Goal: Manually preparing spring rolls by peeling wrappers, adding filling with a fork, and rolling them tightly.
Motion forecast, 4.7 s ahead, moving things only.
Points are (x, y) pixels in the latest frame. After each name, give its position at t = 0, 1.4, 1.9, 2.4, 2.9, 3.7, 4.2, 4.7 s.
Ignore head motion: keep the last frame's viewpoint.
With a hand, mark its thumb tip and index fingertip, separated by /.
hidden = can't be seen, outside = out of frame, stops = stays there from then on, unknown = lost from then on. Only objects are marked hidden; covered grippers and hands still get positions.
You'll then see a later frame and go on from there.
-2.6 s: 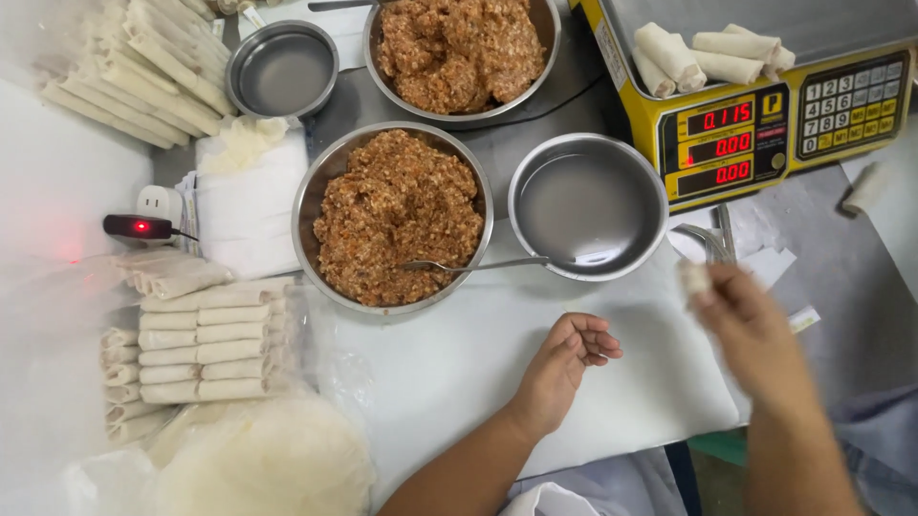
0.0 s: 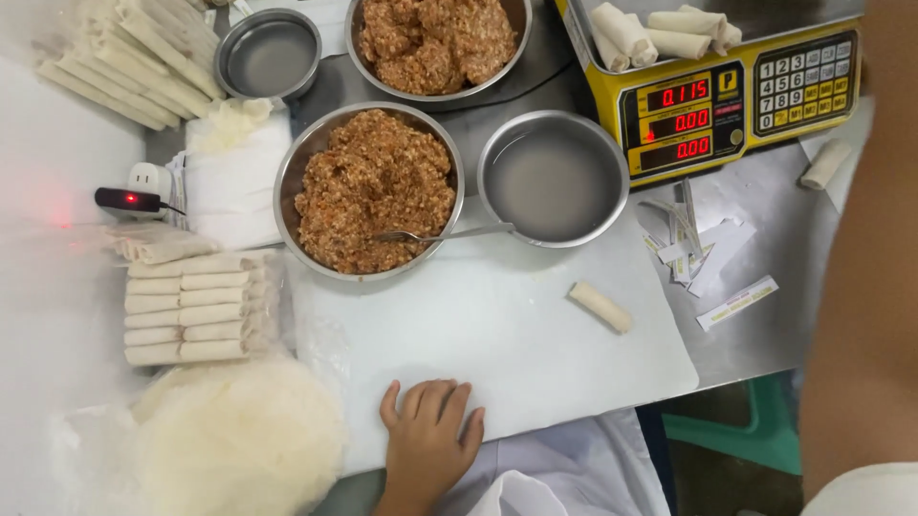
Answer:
short spring roll: (607, 47) (607, 47) (607, 47) (607, 47) (607, 47) (607, 47) (610, 49) (627, 179)
short spring roll: hidden hidden hidden hidden (673, 31) (684, 66) (674, 49) (666, 33)

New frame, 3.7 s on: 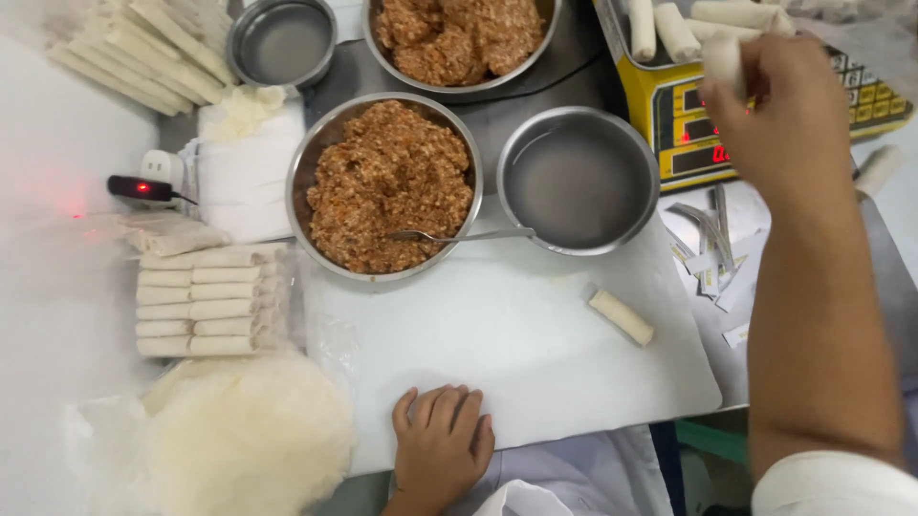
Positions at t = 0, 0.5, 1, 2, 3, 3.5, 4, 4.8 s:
short spring roll: (621, 317) (621, 317) (621, 317) (647, 297) (733, 12) (733, 12) hidden hidden
short spring roll: (641, 27) (642, 41) (658, 187) (546, 334) stops
short spring roll: (724, 63) (715, 43) (705, 25) (705, 25) (705, 25) (705, 25) hidden hidden
right hand: (713, 89)/(733, 89) (635, 4)/(645, 8) (705, 180)/(698, 163) (662, 312)/(659, 287) unknown

